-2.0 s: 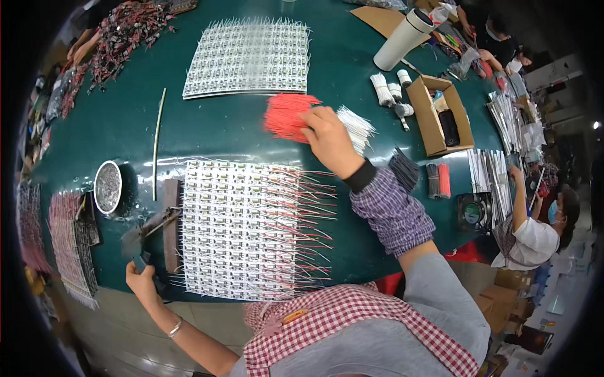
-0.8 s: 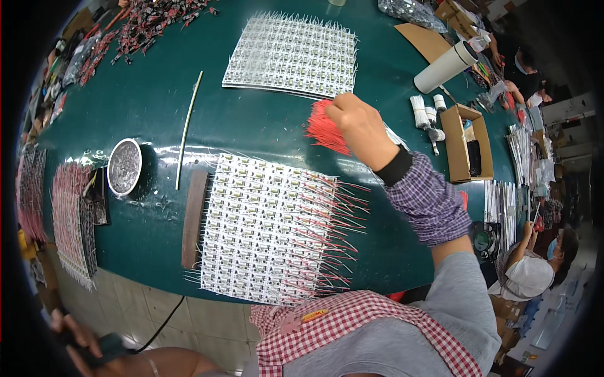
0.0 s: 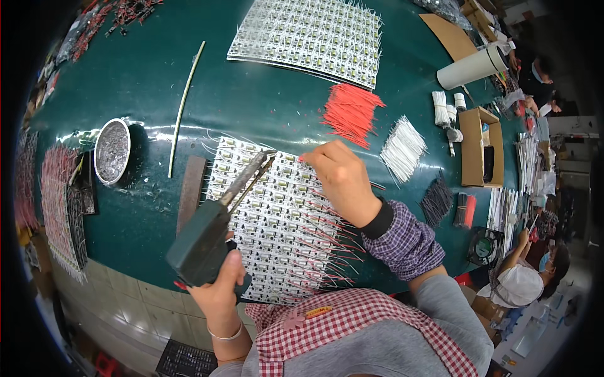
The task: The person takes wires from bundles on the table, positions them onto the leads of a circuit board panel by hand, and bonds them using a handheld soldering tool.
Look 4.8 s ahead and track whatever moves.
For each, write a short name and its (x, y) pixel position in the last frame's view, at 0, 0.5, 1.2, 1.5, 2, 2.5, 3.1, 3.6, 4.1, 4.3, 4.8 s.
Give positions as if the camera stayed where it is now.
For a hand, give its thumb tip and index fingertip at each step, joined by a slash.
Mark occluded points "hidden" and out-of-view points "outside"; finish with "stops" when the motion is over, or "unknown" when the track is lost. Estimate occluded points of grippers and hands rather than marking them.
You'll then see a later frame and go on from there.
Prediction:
dark green soldering gun: (205, 236) (249, 226) (252, 223) (254, 222) (255, 223) (259, 222) (247, 230) (238, 242) (231, 243) (233, 247) (248, 242)
small bunch of red wires: (302, 160) (299, 165) (297, 166) (298, 165) (298, 165) (298, 165) (297, 165) (291, 178) (285, 183) (298, 178) (295, 178)
left hand: (231, 255)/(208, 226) (266, 241)/(253, 231) (269, 236)/(258, 233) (269, 236)/(259, 234) (268, 236)/(259, 236) (268, 237)/(259, 237) (264, 247)/(252, 234) (259, 257)/(245, 247) (249, 256)/(231, 238) (253, 260)/(236, 245) (264, 256)/(254, 248)
right hand: (318, 167)/(306, 159) (313, 178)/(306, 163) (311, 176)/(305, 162) (312, 177)/(305, 162) (312, 177)/(305, 163) (313, 177)/(306, 162) (312, 177)/(305, 163) (307, 189)/(300, 173) (303, 195)/(293, 180) (315, 192)/(304, 175) (311, 191)/(302, 174)

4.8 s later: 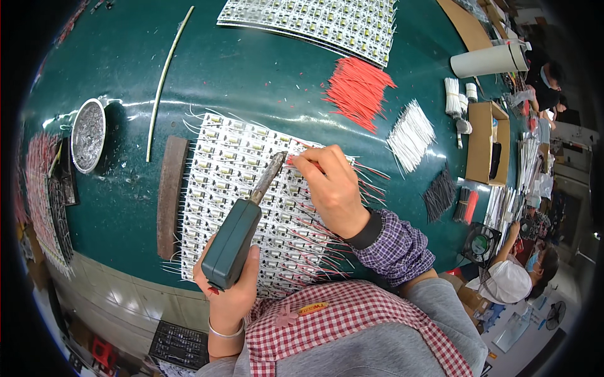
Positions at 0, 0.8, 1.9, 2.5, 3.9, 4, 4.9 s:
dark green soldering gun: (236, 234) (229, 243) (234, 248) (231, 251) (234, 260) (233, 260) (228, 274)
small bunch of red wires: (290, 161) (290, 159) (285, 173) (284, 174) (281, 188) (281, 188) (279, 200)
left hand: (254, 250)/(243, 241) (247, 252)/(237, 245) (250, 262)/(239, 253) (248, 263)/(238, 255) (248, 272)/(239, 267) (247, 272)/(238, 266) (245, 284)/(232, 274)
right hand: (307, 176)/(298, 157) (304, 175)/(297, 157) (303, 188)/(294, 170) (301, 187)/(292, 169) (303, 198)/(286, 183) (304, 198)/(287, 184) (300, 210)/(286, 197)

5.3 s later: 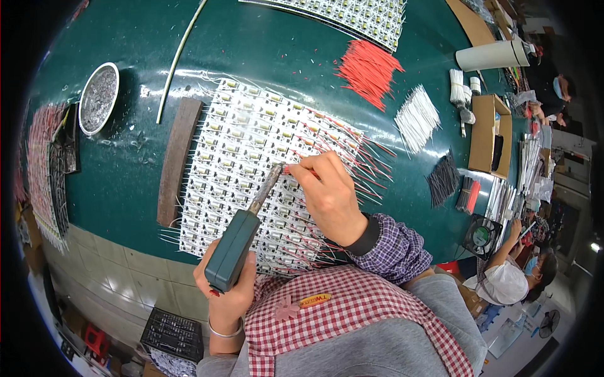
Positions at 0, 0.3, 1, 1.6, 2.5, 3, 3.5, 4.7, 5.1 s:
dark green soldering gun: (236, 242) (236, 242) (225, 253) (232, 254) (227, 260) (229, 265) (235, 263) (229, 275) (232, 272)
small bunch of red wires: (287, 171) (286, 170) (285, 179) (282, 183) (281, 182) (278, 196) (280, 194) (274, 207) (274, 207)
left hand: (249, 255)/(239, 248) (249, 254)/(239, 248) (243, 262)/(229, 253) (246, 265)/(235, 257) (242, 269)/(232, 260) (243, 275)/(233, 264) (246, 274)/(238, 268) (242, 285)/(233, 275) (244, 284)/(236, 276)
right hand: (308, 180)/(294, 166) (308, 180)/(293, 166) (302, 184)/(294, 176) (300, 190)/(289, 180) (301, 193)/(288, 180) (298, 202)/(285, 192) (296, 199)/(285, 191) (290, 210)/(280, 206) (290, 210)/(279, 205)

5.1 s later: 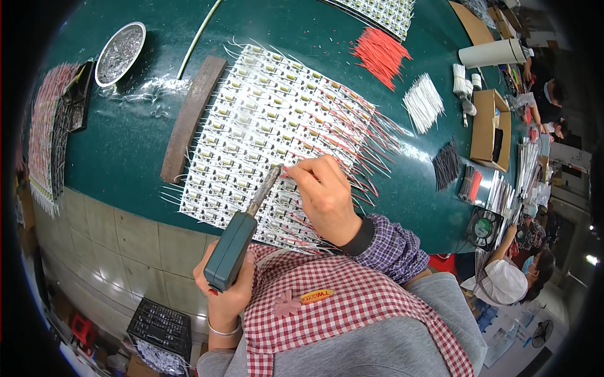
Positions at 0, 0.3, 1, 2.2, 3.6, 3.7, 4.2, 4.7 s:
dark green soldering gun: (234, 242) (234, 242) (226, 249) (223, 259) (226, 263) (226, 261) (220, 269) (215, 271)
small bunch of red wires: (285, 172) (284, 172) (286, 175) (280, 186) (276, 196) (276, 196) (278, 195) (309, 219)
left hand: (245, 256)/(238, 246) (245, 256)/(239, 246) (242, 258)/(234, 248) (240, 267)/(231, 259) (241, 273)/(234, 269) (240, 273)/(234, 270) (238, 277)/(226, 269) (234, 279)/(219, 272)
right hand: (300, 177)/(291, 169) (301, 178)/(291, 169) (303, 181)/(294, 171) (300, 194)/(288, 184) (290, 198)/(283, 193) (290, 199)/(282, 192) (292, 199)/(283, 192) (323, 224)/(310, 218)

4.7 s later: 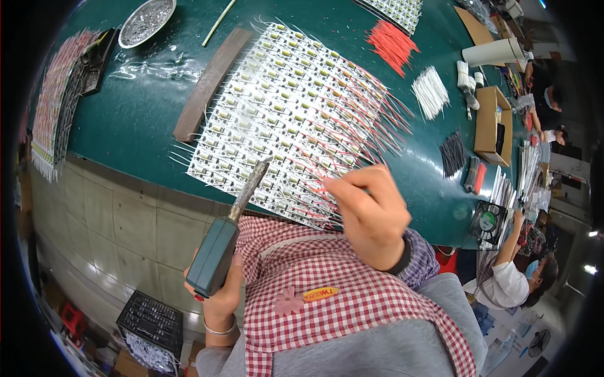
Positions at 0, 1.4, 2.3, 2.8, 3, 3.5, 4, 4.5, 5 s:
dark green soldering gun: (216, 248) (219, 255) (223, 257) (225, 254) (218, 258) (215, 263) (218, 268) (224, 267) (218, 271)
small bunch of red wires: (326, 184) (283, 178) (281, 190) (281, 189) (280, 189) (283, 190) (276, 198) stops
left hand: (236, 258)/(221, 250) (235, 265)/(226, 254) (235, 270)/(228, 260) (237, 268)/(230, 263) (235, 269)/(226, 262) (234, 272)/(223, 261) (234, 276)/(224, 266) (236, 277)/(230, 269) (234, 279)/(227, 273)
right hand: (339, 193)/(329, 180) (304, 185)/(292, 174) (299, 193)/(290, 185) (294, 191)/(287, 186) (293, 192)/(287, 188) (299, 196)/(291, 189) (291, 205)/(283, 199) (286, 203)/(280, 201) (286, 203)/(280, 200)

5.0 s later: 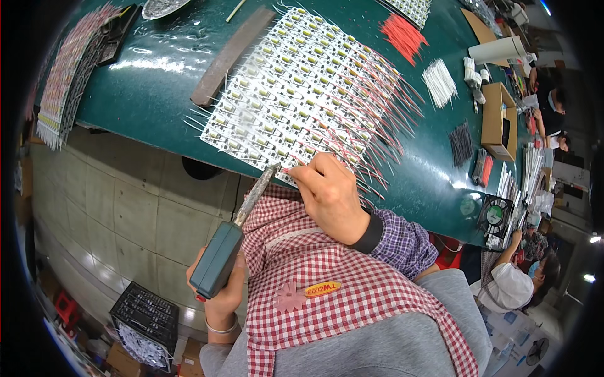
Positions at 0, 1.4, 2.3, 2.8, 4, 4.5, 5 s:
dark green soldering gun: (221, 251) (233, 225) (223, 230) (206, 213) (219, 150) (225, 142) (234, 119)
small bunch of white wires: (440, 83) (440, 83) (440, 83) (440, 83) (440, 83) (441, 76) (415, 51)
left hand: (238, 260)/(230, 253) (245, 237)/(239, 226) (241, 240)/(232, 230) (228, 224)/(215, 203) (246, 170)/(234, 145) (250, 162)/(239, 135) (264, 137)/(245, 105)
right hand: (298, 177)/(293, 173) (314, 157)/(305, 146) (312, 157)/(305, 147) (320, 161)/(316, 149) (428, 83)/(431, 83) (441, 86)/(438, 78) (413, 79)/(411, 76)

